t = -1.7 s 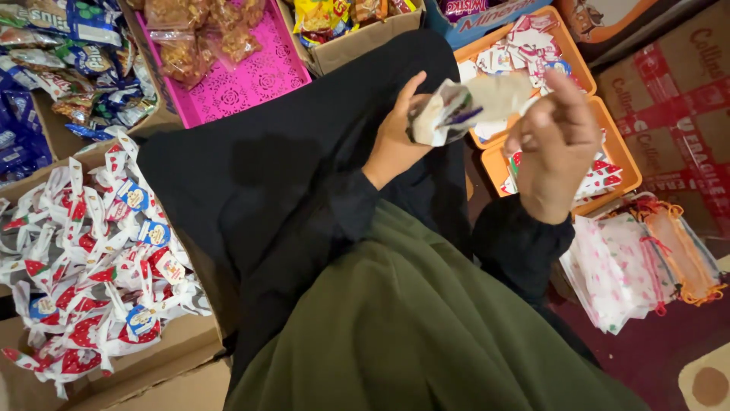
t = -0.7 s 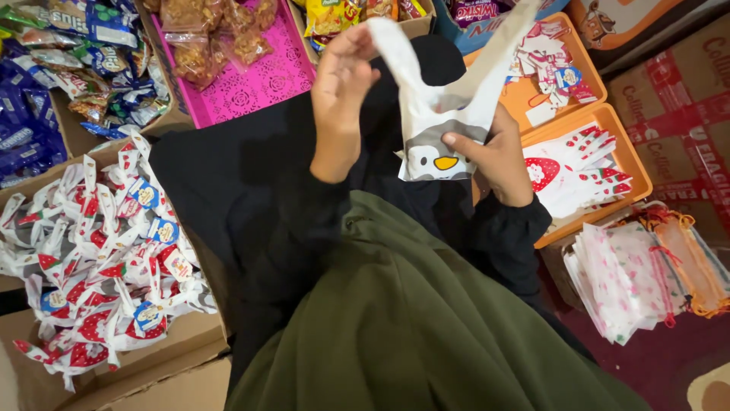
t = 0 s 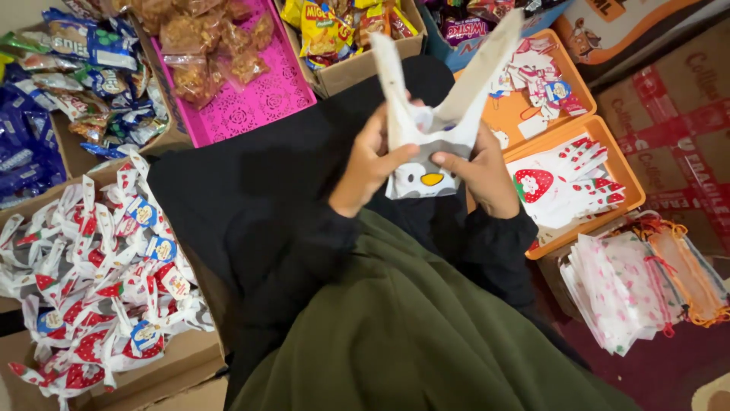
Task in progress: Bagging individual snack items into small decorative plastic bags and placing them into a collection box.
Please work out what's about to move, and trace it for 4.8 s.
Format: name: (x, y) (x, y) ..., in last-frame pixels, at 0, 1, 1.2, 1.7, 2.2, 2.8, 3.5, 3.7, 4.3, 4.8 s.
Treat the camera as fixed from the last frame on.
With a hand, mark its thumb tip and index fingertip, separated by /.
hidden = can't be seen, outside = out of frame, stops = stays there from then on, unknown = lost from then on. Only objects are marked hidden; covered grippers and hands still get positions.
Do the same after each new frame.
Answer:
penguin-print plastic treat bag: (428, 163) (410, 181) (415, 180) (403, 182) (401, 180) (411, 175) (418, 178) stops
pink and white gift tag: hidden hidden hidden hidden (478, 150) (521, 111) (506, 127) (493, 132) hidden hidden
left hand: (421, 147)/(403, 92) (409, 150)/(412, 148) (416, 149)/(419, 146) (403, 146)/(404, 141) (399, 145)/(401, 139) (410, 140)/(413, 135) (416, 145)/(422, 145) (411, 143)/(418, 136) (428, 166)/(428, 124) (416, 172)/(411, 111)
right hand: (433, 161)/(448, 120) (534, 115)/(525, 110) (509, 118)/(505, 126) (492, 139)/(498, 133) (497, 139)/(499, 144) (558, 91)/(567, 83) (515, 118)/(522, 99) (503, 125)/(512, 99) (503, 120)/(516, 104) (462, 139)/(470, 133)

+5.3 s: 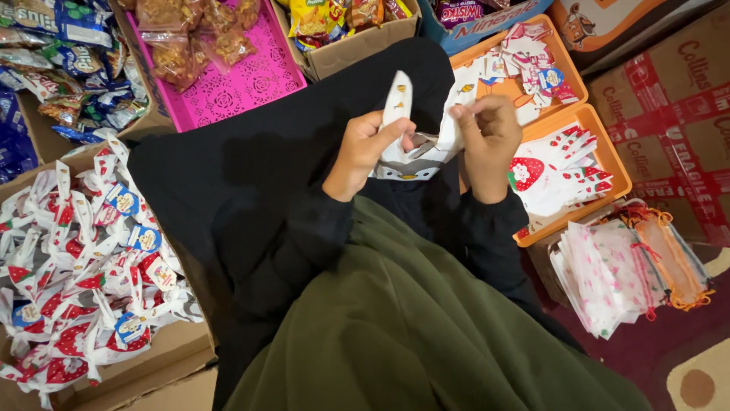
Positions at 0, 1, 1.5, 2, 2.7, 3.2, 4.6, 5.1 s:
penguin-print plastic treat bag: (413, 159) (399, 157) (400, 130) (406, 113) (412, 113) (126, 267) (25, 403) (71, 379)
pink and white gift tag: hidden hidden hidden (477, 65) (472, 64) (124, 211) (13, 394) (60, 376)
left hand: (406, 120)/(411, 130) (405, 91)/(398, 115) (398, 71)/(414, 63) (336, 45)/(352, 37) (330, 52)/(314, 9) (196, 204)/(130, 205) (76, 363)/(29, 401) (96, 365)/(69, 385)
right hand: (457, 103)/(474, 107) (429, 126)/(410, 119) (450, 112)/(427, 100) (535, 116)/(515, 108) (441, 125)/(475, 94) (337, 129)/(340, 101) unknown

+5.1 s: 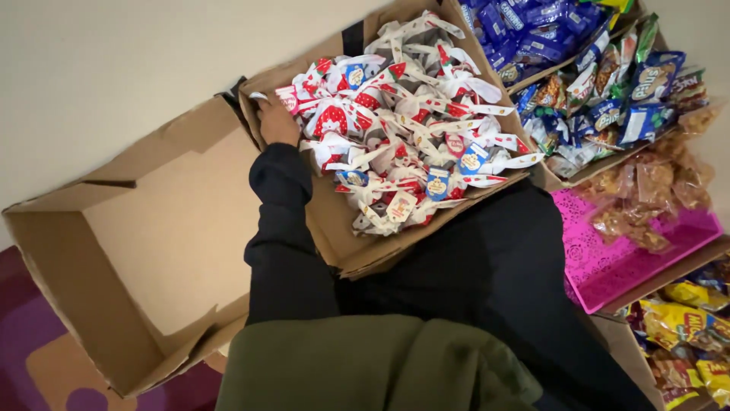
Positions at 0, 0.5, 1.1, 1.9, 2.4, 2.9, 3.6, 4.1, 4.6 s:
penguin-print plastic treat bag: (285, 110) (291, 126) stops
left hand: (288, 114)/(271, 96) (397, 166)/(395, 153) (513, 266)/(526, 246) (533, 229)/(528, 199) (537, 230)/(530, 202) (533, 241)/(533, 209) outside outside outside

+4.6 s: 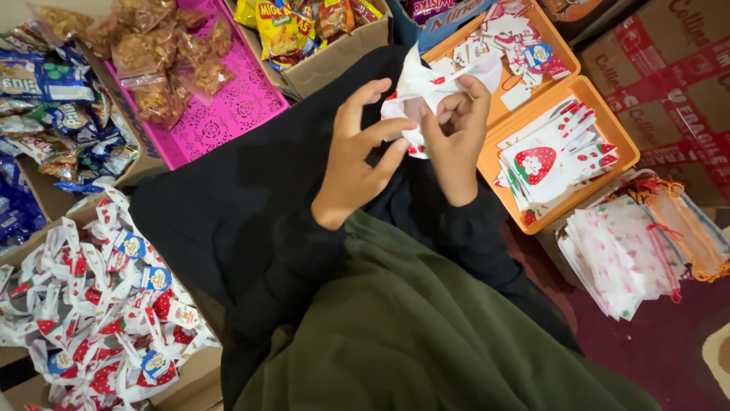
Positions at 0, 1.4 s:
strawberry-print plastic treat bag: (424, 100) (71, 102)
left hand: (403, 135)/(411, 124) (176, 132)/(133, 110)
right hand: (427, 107)/(461, 80) (245, 101)/(229, 83)

